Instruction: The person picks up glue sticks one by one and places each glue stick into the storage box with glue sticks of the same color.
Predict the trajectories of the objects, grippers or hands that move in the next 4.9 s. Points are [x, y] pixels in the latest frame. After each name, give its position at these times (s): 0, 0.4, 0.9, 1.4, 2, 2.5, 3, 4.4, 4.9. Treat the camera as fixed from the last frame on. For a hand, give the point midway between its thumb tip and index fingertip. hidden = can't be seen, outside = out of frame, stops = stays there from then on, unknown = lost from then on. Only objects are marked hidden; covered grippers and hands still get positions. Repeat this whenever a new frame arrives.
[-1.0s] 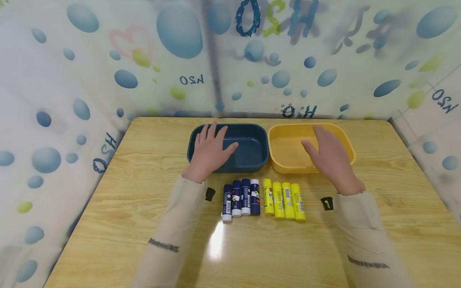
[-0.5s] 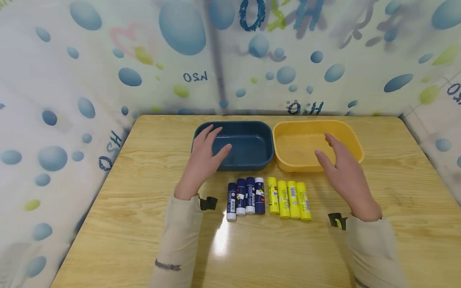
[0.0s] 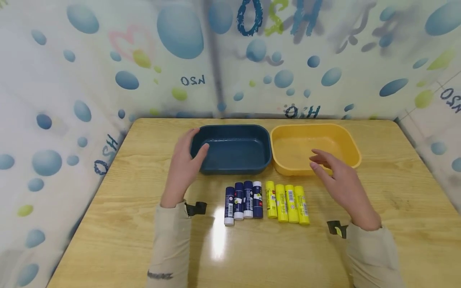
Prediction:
yellow glue stick: [302, 205] [302, 205] [302, 205] [302, 205] [302, 205] [300, 204] [304, 203] [313, 193] [319, 173]
left hand: [200, 137] [187, 141] [186, 144] [189, 149] stops
right hand: [308, 158] [306, 164] [297, 174] [297, 185] [295, 189] [291, 193] [293, 192] [304, 181] [309, 161]

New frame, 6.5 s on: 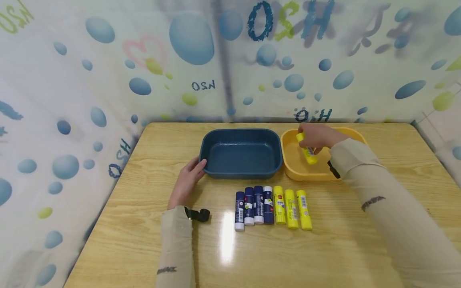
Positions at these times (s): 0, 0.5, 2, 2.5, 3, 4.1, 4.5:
yellow glue stick: [306, 149] [302, 153] [296, 157] stops
right hand: [296, 140] [292, 146] [288, 151] [287, 145] [287, 149] [302, 186] [296, 192]

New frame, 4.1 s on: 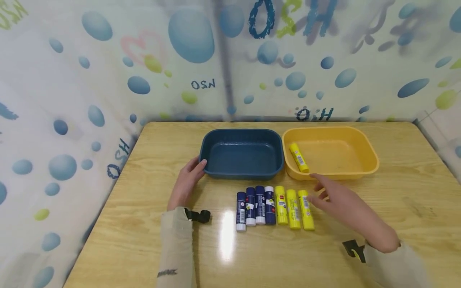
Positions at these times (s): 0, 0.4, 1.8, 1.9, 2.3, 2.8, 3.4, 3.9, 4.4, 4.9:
yellow glue stick: [306, 210] [306, 210] [309, 209] [310, 209] [320, 197] [334, 169] [326, 140] [321, 143] [318, 147] [315, 151]
right hand: [304, 187] [298, 193] [301, 199] [302, 198] [311, 186] [323, 159] [316, 133] [310, 137] [306, 144] [301, 148]

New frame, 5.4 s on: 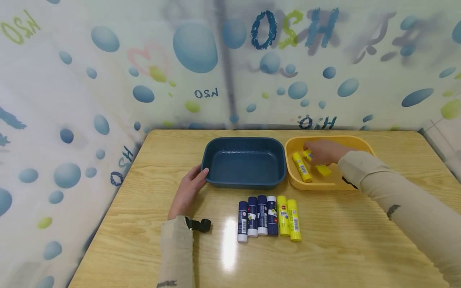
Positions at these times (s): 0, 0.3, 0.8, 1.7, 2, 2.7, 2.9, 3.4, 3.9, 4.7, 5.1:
right hand: [304, 158] [306, 158] [308, 156] [301, 164] [300, 163] [302, 175] [297, 181] [287, 189] [286, 200] [288, 207] [286, 208]

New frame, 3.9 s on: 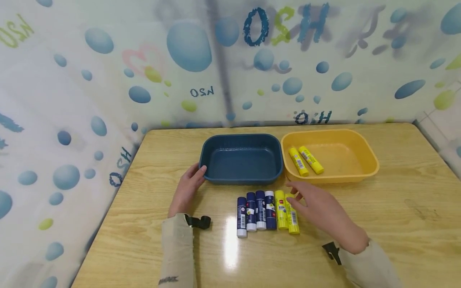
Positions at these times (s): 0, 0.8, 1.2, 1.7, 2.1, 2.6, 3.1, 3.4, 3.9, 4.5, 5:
yellow glue stick: [292, 214] [292, 214] [292, 213] [294, 213] [295, 214] [296, 215] [298, 213] [298, 213] [306, 204] [322, 187] [334, 172]
right hand: [283, 194] [286, 201] [284, 202] [285, 202] [286, 203] [287, 204] [287, 204] [287, 203] [295, 194] [314, 178] [323, 164]

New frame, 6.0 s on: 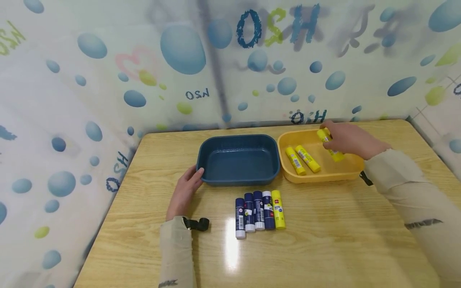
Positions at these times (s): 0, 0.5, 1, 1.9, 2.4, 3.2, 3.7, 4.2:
yellow glue stick: [330, 146] [329, 148] [326, 150] [324, 158] [324, 158] [337, 153] [343, 154] [343, 154]
right hand: [320, 138] [316, 142] [312, 145] [313, 148] [315, 152] [322, 143] [320, 141] [310, 148]

